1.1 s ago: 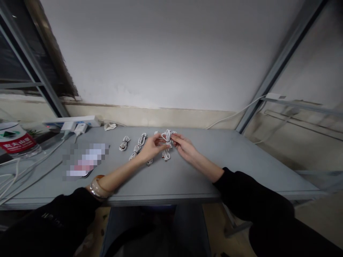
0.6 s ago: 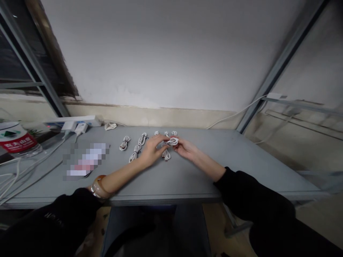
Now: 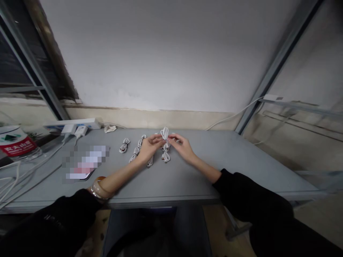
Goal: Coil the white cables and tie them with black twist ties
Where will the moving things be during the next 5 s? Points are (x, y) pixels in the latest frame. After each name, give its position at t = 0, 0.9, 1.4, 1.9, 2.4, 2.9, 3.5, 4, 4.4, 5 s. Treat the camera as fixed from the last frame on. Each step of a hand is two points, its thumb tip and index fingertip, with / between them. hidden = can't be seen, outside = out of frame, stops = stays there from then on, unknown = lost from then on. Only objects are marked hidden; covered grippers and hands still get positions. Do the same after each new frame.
coiled white cable: (165, 136) (180, 154) (178, 155) stops
coiled white cable: (124, 146) (124, 146) (124, 146) (124, 146) (124, 146) (124, 146) (131, 138) (136, 132) (140, 127) (153, 133)
left hand: (167, 141)/(165, 137) (159, 138)/(162, 138) (164, 150)/(168, 151) (165, 154)/(169, 152) (164, 148)/(167, 148) (150, 137)/(149, 138) (128, 144)/(128, 142) (128, 141)/(128, 138) (142, 129)/(139, 128) (157, 135)/(156, 133)
right hand: (167, 138)/(167, 138) (174, 145)/(181, 147) (171, 144)/(182, 151) (172, 142)/(180, 150) (176, 139)/(177, 146) (179, 141)/(180, 144) (178, 141)/(179, 145) (178, 142)/(179, 146) (178, 142)/(179, 146) (176, 138)/(175, 142)

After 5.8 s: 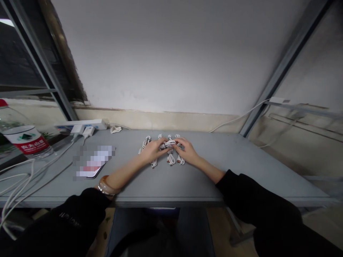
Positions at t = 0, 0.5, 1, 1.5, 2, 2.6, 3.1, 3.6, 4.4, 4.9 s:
coiled white cable: (169, 143) (171, 141) (172, 139) (171, 136) (157, 132) (136, 129) (136, 144) hidden hidden (134, 146)
black twist tie: (170, 143) (171, 141) (171, 139) (172, 138) (186, 134) (187, 141) (190, 143) stops
left hand: (169, 148)/(169, 145) (168, 145)/(173, 142) (168, 144)/(171, 140) (166, 141)/(168, 138) (156, 135)/(158, 136) (140, 131)/(139, 135) (139, 142)/(136, 143) (137, 142)/(134, 140) (144, 135)/(139, 132) (149, 143)/(147, 140)
right hand: (172, 144)/(169, 143) (178, 138)/(177, 136) (172, 144)/(169, 145) (176, 140)/(175, 143) (188, 131)/(187, 133) (191, 137)/(190, 138) (193, 139)/(191, 140) (193, 139)/(192, 140) (192, 140)/(191, 140) (191, 140)/(193, 137)

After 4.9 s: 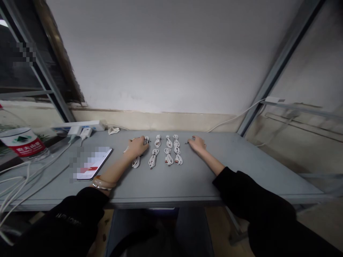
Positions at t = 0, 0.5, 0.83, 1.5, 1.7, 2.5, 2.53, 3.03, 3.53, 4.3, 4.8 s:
coiled white cable: (146, 141) (150, 137) (154, 130) (168, 138) (168, 138) (165, 140) (165, 140) (165, 138) (151, 133) (147, 135) (148, 138)
black twist tie: hidden (151, 137) (155, 130) (168, 139) (168, 140) (167, 140) (167, 140) (169, 135) (195, 124) (195, 139) (195, 140)
left hand: (147, 143)/(145, 141) (146, 137)/(149, 137) (150, 133)/(151, 131) (164, 144)/(168, 137) (165, 146)/(169, 135) (163, 142)/(167, 139) (163, 142)/(166, 139) (161, 140)/(165, 136) (150, 131)/(151, 129) (145, 133)/(144, 132) (147, 139)/(149, 135)
right hand: (189, 141)/(191, 137) (188, 140)/(190, 137) (180, 137)/(179, 136) (170, 142)/(169, 142) (170, 142)/(170, 143) (171, 141)/(170, 143) (171, 141)/(170, 143) (177, 136)/(175, 139) (200, 125)/(198, 128) (198, 139)/(199, 141) (198, 140)/(201, 141)

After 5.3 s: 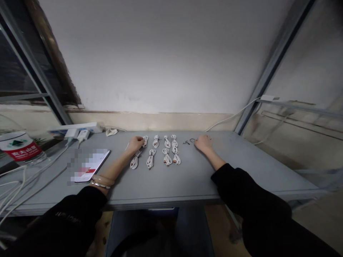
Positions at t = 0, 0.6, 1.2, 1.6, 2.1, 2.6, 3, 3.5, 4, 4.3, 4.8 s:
coiled white cable: (156, 142) (156, 142) (156, 142) (156, 142) (155, 142) (154, 141) (157, 135) (168, 143) (166, 145) (164, 144) (163, 142)
right hand: (195, 140)/(199, 140) (196, 140)/(198, 141) (195, 140)/(199, 140) (195, 140)/(198, 140) (194, 140)/(197, 140) (193, 140)/(196, 140) (176, 137)/(177, 129) (167, 147)/(164, 139) (169, 147)/(160, 140) (168, 146)/(159, 140) (168, 144)/(163, 143)

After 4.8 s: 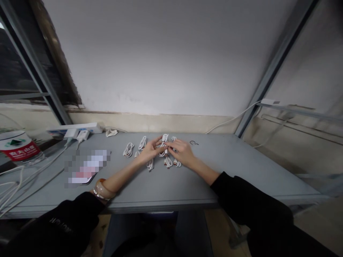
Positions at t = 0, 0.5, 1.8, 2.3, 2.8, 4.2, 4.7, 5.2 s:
left hand: (168, 147)/(167, 135) (168, 144)/(169, 141) (167, 141)/(168, 143) (165, 143)/(166, 144) (163, 143)/(164, 143) (166, 144)/(167, 144) stops
right hand: (168, 146)/(163, 145) (168, 144)/(168, 144) (170, 141)/(169, 143) (168, 144)/(169, 147) (168, 147)/(168, 150) (167, 144)/(167, 145) stops

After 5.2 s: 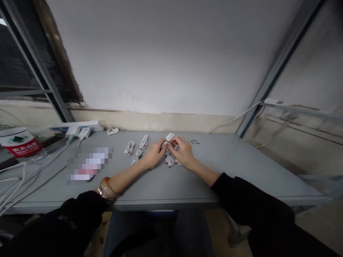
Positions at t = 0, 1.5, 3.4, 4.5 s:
coiled white cable: (168, 139) (166, 137) (155, 138) (156, 141)
black twist tie: (167, 142) (165, 141) (196, 132) (195, 140)
left hand: (168, 144)/(170, 144) (164, 142)/(165, 142) (160, 144)/(158, 138) (157, 147)/(159, 142)
right hand: (170, 144)/(170, 145) (166, 145)/(165, 144) (199, 133)/(197, 134) (196, 142)/(196, 144)

